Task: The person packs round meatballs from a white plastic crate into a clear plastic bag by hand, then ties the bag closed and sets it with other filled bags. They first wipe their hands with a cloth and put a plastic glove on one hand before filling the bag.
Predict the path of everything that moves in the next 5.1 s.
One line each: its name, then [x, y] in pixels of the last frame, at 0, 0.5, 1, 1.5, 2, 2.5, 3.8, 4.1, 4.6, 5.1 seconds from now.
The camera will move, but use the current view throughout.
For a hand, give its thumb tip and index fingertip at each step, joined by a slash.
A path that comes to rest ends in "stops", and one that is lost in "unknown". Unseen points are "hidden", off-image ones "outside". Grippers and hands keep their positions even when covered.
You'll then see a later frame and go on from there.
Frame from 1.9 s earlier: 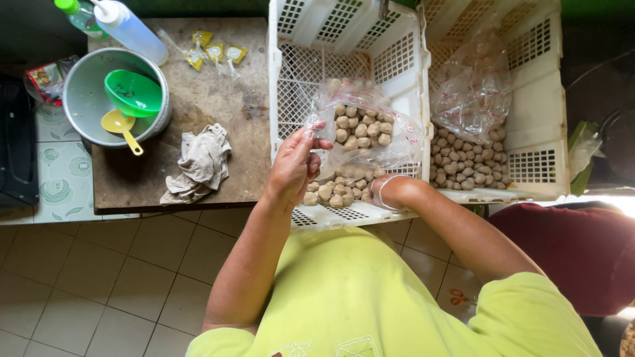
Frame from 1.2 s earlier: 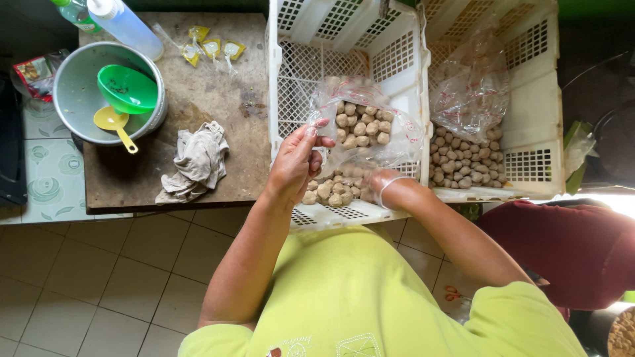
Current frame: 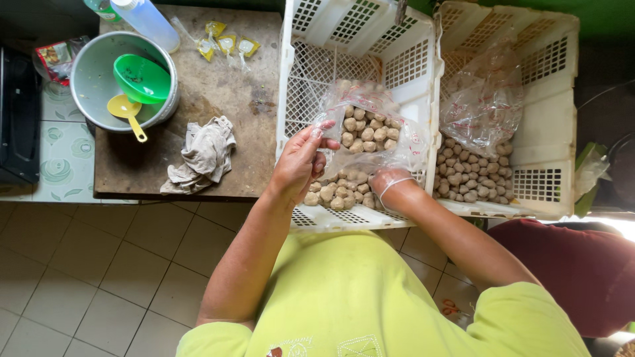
right hand: [384, 190]/[380, 188] [378, 200]/[371, 194] [352, 177]/[339, 173] [342, 172]/[337, 170] [382, 201]/[375, 188] [385, 189]/[382, 182] [377, 185]/[373, 183] [380, 188]/[374, 183] [364, 191]/[356, 181] [386, 184]/[381, 180]

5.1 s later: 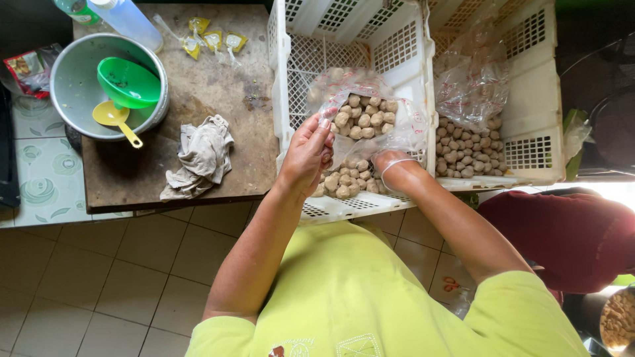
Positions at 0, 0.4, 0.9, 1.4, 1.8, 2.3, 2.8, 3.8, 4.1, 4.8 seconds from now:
right hand: [383, 169]/[378, 166] [384, 178]/[374, 165] [367, 172]/[361, 163] [370, 163]/[365, 159] [377, 152]/[370, 136] [371, 151]/[363, 147] [367, 148]/[367, 128] [376, 149]/[368, 131] [374, 174]/[368, 164] [365, 160]/[355, 140]

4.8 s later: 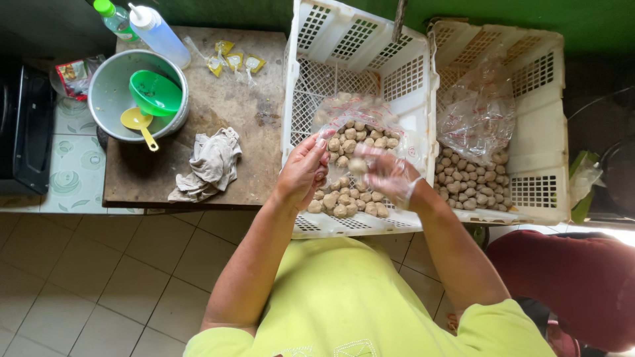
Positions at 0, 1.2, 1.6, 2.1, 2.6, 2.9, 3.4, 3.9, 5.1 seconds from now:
clear plastic bag of meatballs: [362, 134] [379, 110] [384, 115] [365, 133] [361, 130] [359, 128] [363, 133] [366, 134] [360, 129]
left hand: [323, 144]/[334, 133] [362, 55]/[367, 60] [374, 33]/[376, 43] [329, 159]/[333, 141] [319, 152]/[320, 147] [314, 145]/[318, 138] [322, 139]/[326, 145] [330, 133]/[335, 145] [320, 144]/[327, 156]
right hand: [366, 183]/[357, 163] [373, 148]/[364, 144] [371, 171]/[364, 162] [380, 203]/[378, 198] [386, 213]/[382, 210] [359, 173]/[355, 157] [375, 192]/[368, 184] [371, 196]/[366, 181] [365, 167]/[359, 151]

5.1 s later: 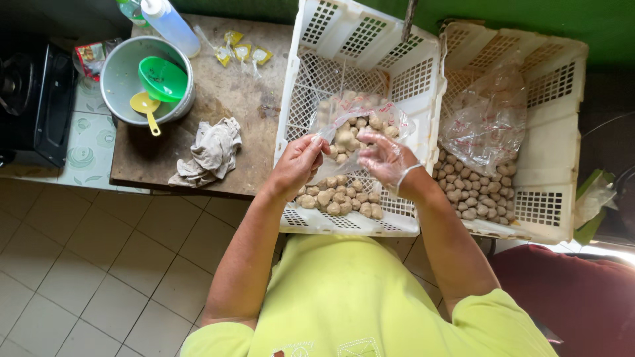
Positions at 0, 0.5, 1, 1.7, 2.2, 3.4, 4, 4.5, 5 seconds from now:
right hand: [364, 168]/[359, 151] [358, 184]/[352, 177] [353, 179]/[352, 167] [351, 190]/[352, 186] [361, 164]/[362, 159] [320, 183]/[318, 181] [360, 179]/[354, 167] [340, 195]/[340, 182] [366, 184]/[358, 173]

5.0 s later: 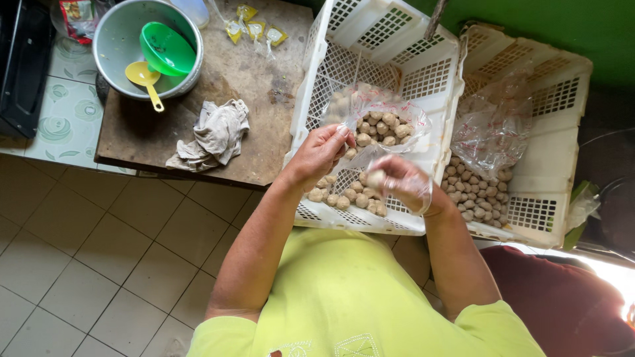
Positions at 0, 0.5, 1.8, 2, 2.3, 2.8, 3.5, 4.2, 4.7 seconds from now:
round meatball: hidden hidden [367, 194] [385, 124] hidden hidden hidden hidden hidden
left hand: [345, 129]/[351, 147] [344, 131]/[350, 148] [348, 131]/[353, 149] [352, 133]/[356, 150] [355, 131]/[361, 147] [363, 133]/[370, 149] [346, 131]/[352, 147] [327, 130]/[336, 145] [338, 130]/[345, 145]
right hand: [377, 181]/[369, 169] [363, 181]/[353, 176] [363, 192]/[360, 186] [388, 147]/[390, 136] [382, 182]/[381, 172] [381, 196]/[380, 187] [356, 183]/[350, 178] [351, 193]/[350, 185] [356, 190]/[348, 183]

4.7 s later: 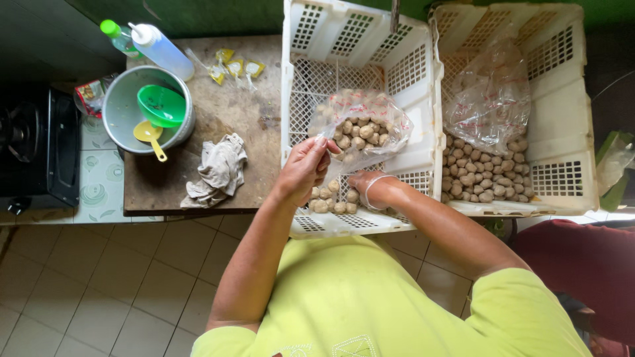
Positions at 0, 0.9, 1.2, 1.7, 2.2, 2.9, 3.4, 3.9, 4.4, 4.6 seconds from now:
left hand: [323, 140]/[334, 153] [320, 142]/[333, 154] [319, 143]/[331, 154] [311, 142]/[324, 152] [313, 142]/[326, 152] [326, 139]/[338, 152] stops
right hand: [364, 193]/[355, 188] [389, 181]/[382, 179] [384, 184]/[382, 183] [347, 162]/[344, 145] [332, 188]/[336, 189] [341, 201]/[336, 192] [335, 197]/[337, 194] [350, 180]/[346, 167] [334, 191]/[333, 190] [333, 197]/[338, 199]

